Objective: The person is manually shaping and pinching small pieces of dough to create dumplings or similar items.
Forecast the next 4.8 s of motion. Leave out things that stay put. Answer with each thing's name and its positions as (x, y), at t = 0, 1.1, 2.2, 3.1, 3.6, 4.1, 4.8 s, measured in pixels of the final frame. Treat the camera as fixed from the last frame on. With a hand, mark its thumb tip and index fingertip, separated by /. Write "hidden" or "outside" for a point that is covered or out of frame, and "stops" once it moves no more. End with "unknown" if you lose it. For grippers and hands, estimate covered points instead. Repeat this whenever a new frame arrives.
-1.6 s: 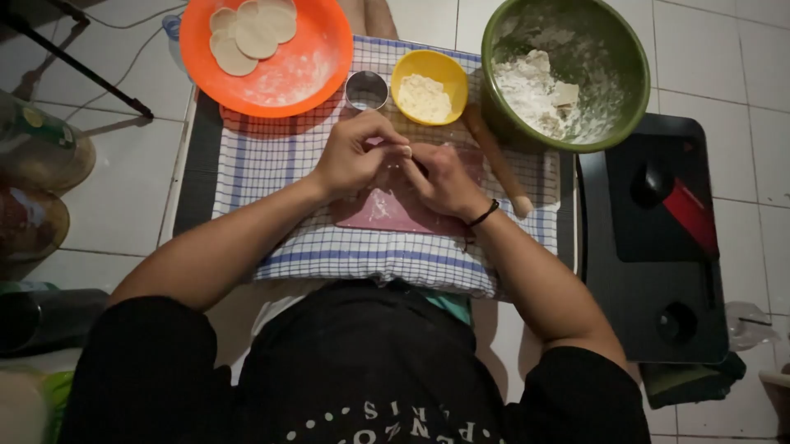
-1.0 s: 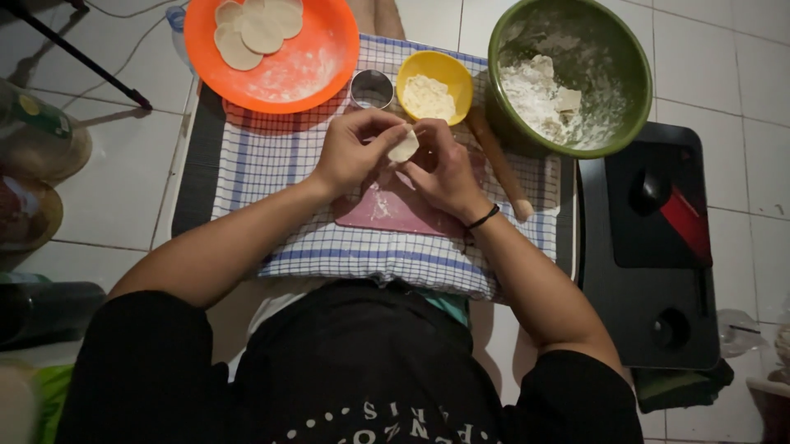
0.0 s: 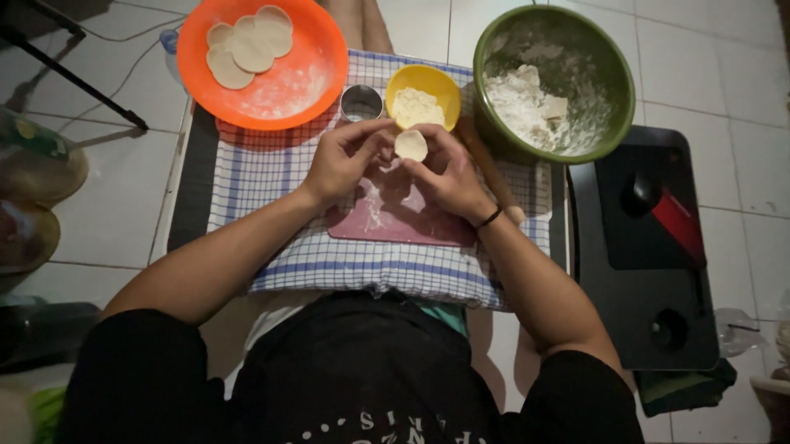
small piece of white dough: (411, 146) (411, 160) (404, 164) (402, 167) hidden hidden (395, 157)
left hand: (384, 134)/(394, 119) (371, 119)/(395, 115) (373, 121)/(397, 117) (373, 117)/(397, 114) (373, 119)/(396, 115) (376, 122)/(398, 117) (369, 118)/(394, 113)
right hand: (396, 168)/(402, 133) (404, 156)/(395, 163) (398, 168)/(390, 173) (404, 159)/(392, 157) (414, 156)/(431, 200) (421, 146)/(437, 195) (391, 166)/(387, 131)

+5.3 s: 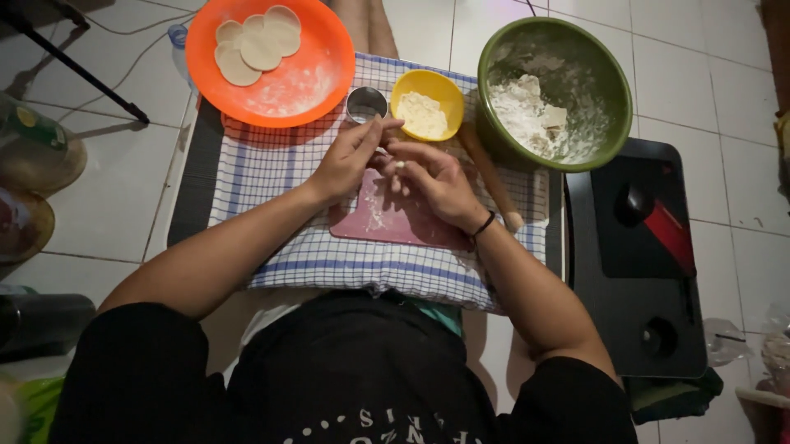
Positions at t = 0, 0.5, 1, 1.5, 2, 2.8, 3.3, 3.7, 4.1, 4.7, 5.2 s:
left hand: (375, 121)/(403, 118) (377, 119)/(404, 117) (376, 121)/(402, 117) (376, 120)/(405, 117) (375, 121)/(403, 117) (377, 123)/(402, 118) (375, 121)/(401, 118) (376, 122)/(404, 121) (376, 123)/(400, 121) (379, 126)/(403, 121) (401, 154)/(397, 159)
right hand: (401, 164)/(389, 147) (418, 152)/(419, 191) (422, 153)/(439, 200) (383, 182)/(380, 163) (399, 175)/(386, 155) (412, 162)/(427, 205) (382, 182)/(384, 150) (395, 170)/(382, 157) (405, 168)/(402, 185) (415, 157)/(423, 195) (400, 171)/(397, 177)

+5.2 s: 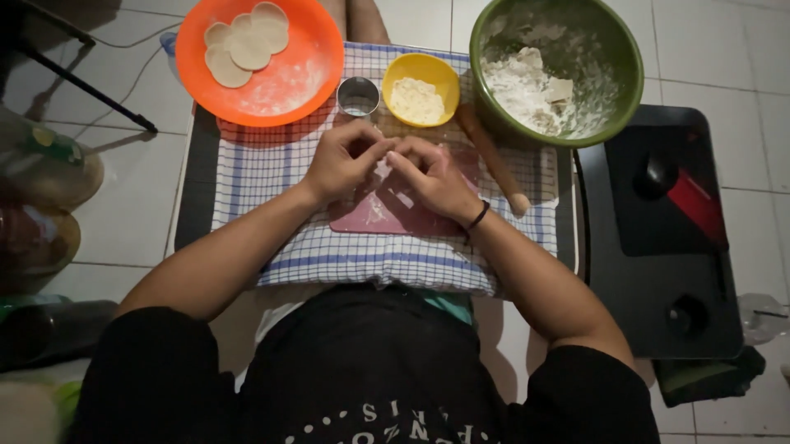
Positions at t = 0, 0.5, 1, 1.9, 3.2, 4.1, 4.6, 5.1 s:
left hand: (391, 142)/(388, 148) (462, 269)/(486, 262) (531, 330)/(555, 300) (508, 271)/(542, 237) (374, 144)/(387, 132) (375, 144)/(392, 139) stops
right hand: (391, 160)/(389, 166) (388, 175)/(377, 156) (388, 167)/(375, 146) (385, 183)/(373, 166) (391, 166)/(386, 127) (394, 165)/(379, 141) (398, 159)/(382, 162) (402, 161)/(420, 202)

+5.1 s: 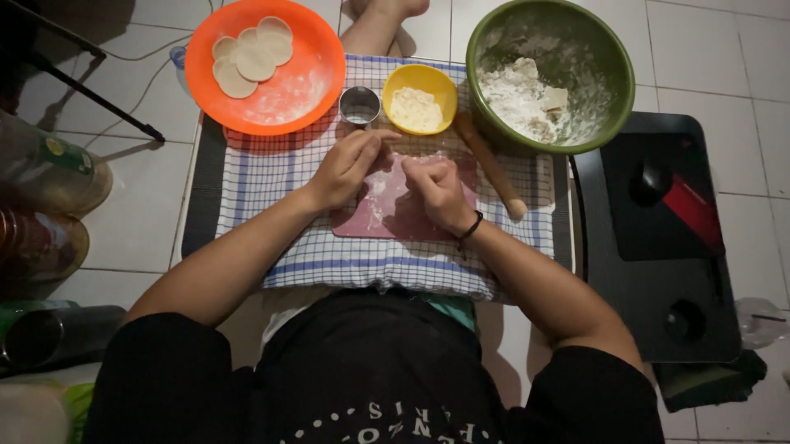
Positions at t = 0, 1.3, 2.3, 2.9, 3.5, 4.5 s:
right hand: (407, 162)/(426, 202) (388, 168)/(371, 162) (400, 167)/(383, 151) (394, 166)/(377, 157) (393, 164)/(377, 167) (393, 166)/(377, 151)

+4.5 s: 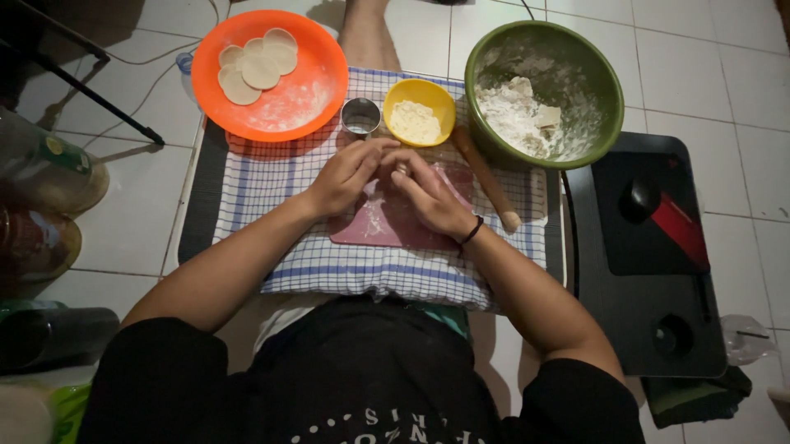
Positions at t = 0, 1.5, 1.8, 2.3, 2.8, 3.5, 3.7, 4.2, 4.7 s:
right hand: (393, 176)/(377, 162) (402, 170)/(412, 201) (399, 173)/(417, 209) (386, 185)/(375, 171) (391, 182)/(380, 171) (394, 179)/(384, 180) (399, 185)/(391, 190) (407, 167)/(376, 148) (389, 180)/(389, 133)

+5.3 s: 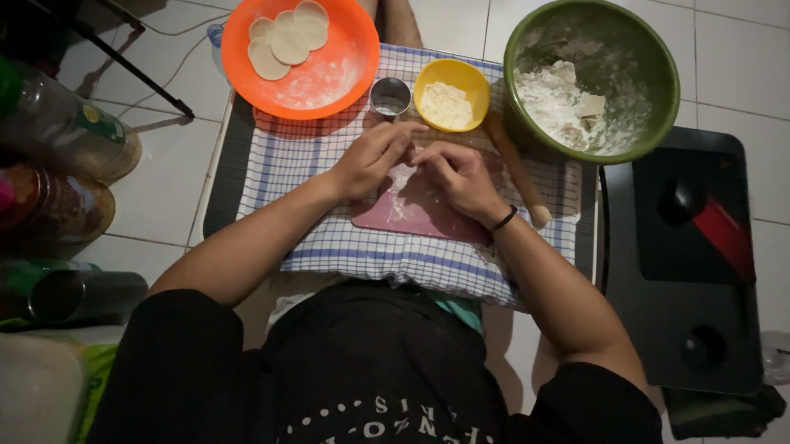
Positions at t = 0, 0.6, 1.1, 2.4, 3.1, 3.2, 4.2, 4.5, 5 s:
left hand: (404, 140)/(425, 130) (403, 140)/(426, 132) (403, 139)/(419, 146) (400, 140)/(423, 132) stops
right hand: (426, 156)/(413, 165) (438, 148)/(441, 196) (413, 168)/(405, 151) (425, 156)/(434, 188) (412, 167)/(405, 148) (410, 166)/(403, 146) (431, 152)/(426, 177) (433, 156)/(432, 195) (424, 164)/(408, 161)

